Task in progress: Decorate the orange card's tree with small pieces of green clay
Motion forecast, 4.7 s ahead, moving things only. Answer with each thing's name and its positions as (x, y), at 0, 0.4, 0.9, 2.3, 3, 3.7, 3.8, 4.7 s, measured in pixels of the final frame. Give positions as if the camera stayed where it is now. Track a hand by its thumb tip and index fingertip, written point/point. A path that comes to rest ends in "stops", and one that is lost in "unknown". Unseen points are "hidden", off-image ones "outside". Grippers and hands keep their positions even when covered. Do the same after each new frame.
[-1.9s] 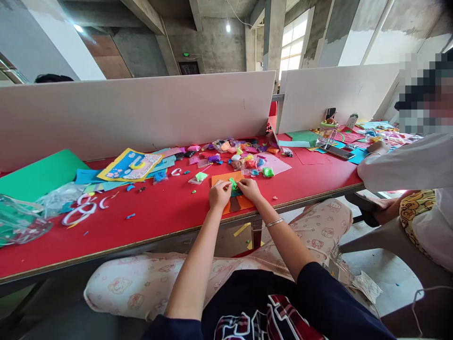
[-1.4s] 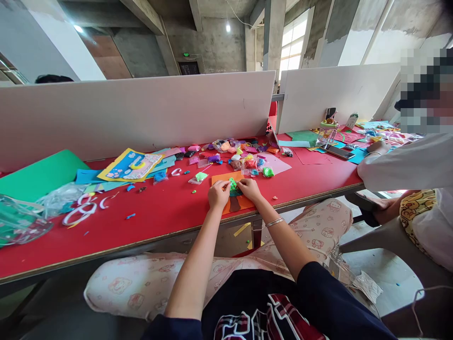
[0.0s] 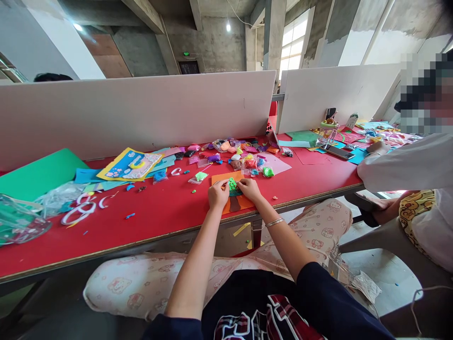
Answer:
left hand: (226, 183)/(229, 180) (225, 182)/(227, 182) (223, 203)/(224, 204) (213, 214)/(222, 208) (213, 215)/(223, 210) (216, 216)/(216, 209) (215, 218)/(216, 211) (213, 216)/(214, 213)

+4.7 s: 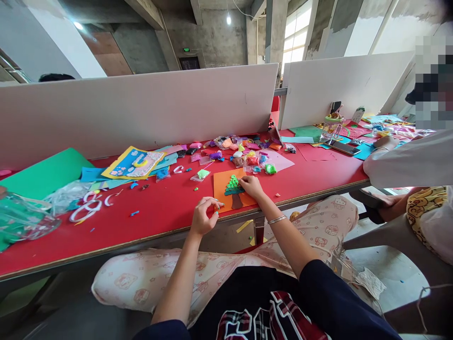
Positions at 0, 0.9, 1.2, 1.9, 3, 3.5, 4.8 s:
left hand: (216, 213)/(217, 211) (217, 219)/(222, 211) (219, 220)/(225, 210) (218, 220)/(219, 220) (217, 220)/(215, 219) (217, 220)/(215, 217) (230, 187)/(230, 182)

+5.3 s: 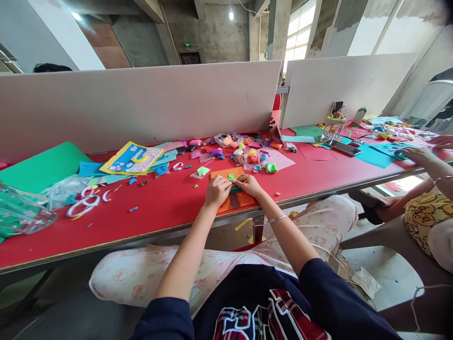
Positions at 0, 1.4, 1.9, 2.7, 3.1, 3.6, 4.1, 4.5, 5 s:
left hand: (232, 182)/(233, 186) (228, 179)/(228, 181) (219, 180)/(221, 180) (217, 208)/(222, 208) (216, 215)/(222, 204) (218, 222)/(223, 207) (219, 221)/(222, 205) (221, 221)/(224, 204) (219, 223)/(221, 208)

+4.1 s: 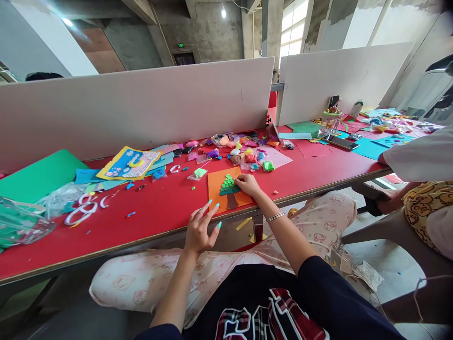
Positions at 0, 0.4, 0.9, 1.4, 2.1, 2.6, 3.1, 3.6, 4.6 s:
left hand: (217, 222)/(220, 207) (219, 222)/(222, 205) (217, 224)/(219, 209) (219, 226)/(221, 209) (219, 228)/(222, 210) (231, 186)/(229, 182) (231, 183)/(232, 186) (231, 184)/(231, 188) (229, 184)/(229, 189)

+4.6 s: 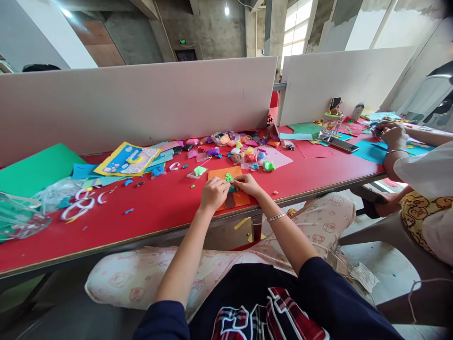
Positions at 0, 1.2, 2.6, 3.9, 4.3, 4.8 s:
left hand: (229, 183)/(229, 188) (211, 183)/(212, 184) (212, 185)/(214, 184) (215, 185)/(216, 185) (230, 183)/(231, 184) (231, 182)/(231, 186)
right hand: (228, 180)/(235, 187) (234, 173)/(236, 182) (234, 177)/(238, 184) (233, 179)/(237, 185) (231, 176)/(237, 185) (229, 180)/(237, 188)

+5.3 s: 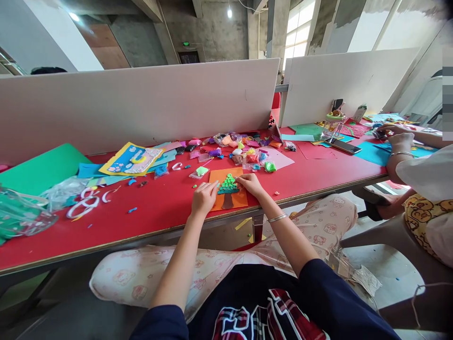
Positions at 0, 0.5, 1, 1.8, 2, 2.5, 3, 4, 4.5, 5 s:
left hand: (217, 185)/(220, 183) (205, 183)/(206, 183) (205, 186)/(206, 187) (211, 207)/(215, 206) (209, 208)/(215, 205) (205, 222)/(210, 208) (209, 224)/(213, 209) (211, 210)/(208, 196) (214, 195)/(210, 184) (209, 197)/(212, 194)
right hand: (234, 177)/(238, 186) (234, 178)/(238, 186) (234, 179)/(239, 187) (234, 179)/(237, 187) (233, 179)/(237, 186) (234, 180)/(237, 187) (233, 180)/(237, 187) (234, 179)/(237, 187) (235, 179)/(239, 187) (242, 170)/(242, 178)

